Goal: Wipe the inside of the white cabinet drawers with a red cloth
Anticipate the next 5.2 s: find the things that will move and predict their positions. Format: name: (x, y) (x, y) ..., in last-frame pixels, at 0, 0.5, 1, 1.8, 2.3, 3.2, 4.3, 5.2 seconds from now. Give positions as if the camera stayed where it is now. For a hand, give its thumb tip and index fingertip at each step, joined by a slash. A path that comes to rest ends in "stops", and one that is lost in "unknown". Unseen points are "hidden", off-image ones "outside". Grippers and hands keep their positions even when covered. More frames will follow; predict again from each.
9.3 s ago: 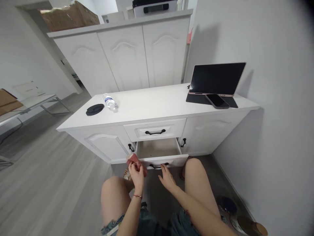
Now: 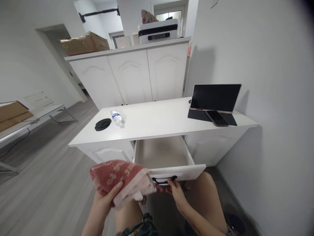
red cloth: (123, 180) (149, 155) (170, 161) (173, 146) (165, 144) (148, 159) (177, 164) (157, 152)
white drawer with black handle: (163, 167) (164, 173) stops
left hand: (121, 181)/(119, 174) (155, 151)/(154, 153) (169, 176)/(174, 169) (172, 157)/(180, 152) (166, 148)/(171, 142) (145, 167)/(150, 162) (173, 173)/(180, 171) (158, 155)/(160, 152)
right hand: (167, 178)/(168, 183) (170, 185)/(169, 190) stops

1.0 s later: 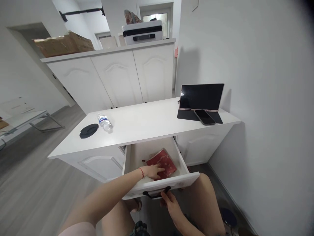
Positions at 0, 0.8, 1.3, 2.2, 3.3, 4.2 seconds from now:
red cloth: (161, 164) (164, 148) (157, 146) (139, 164) (169, 166) (148, 156)
left hand: (161, 180)/(166, 172) (163, 160)/(172, 153) (158, 151)/(163, 144) (137, 172)/(141, 167) (165, 176)/(172, 173) (149, 159)/(151, 156)

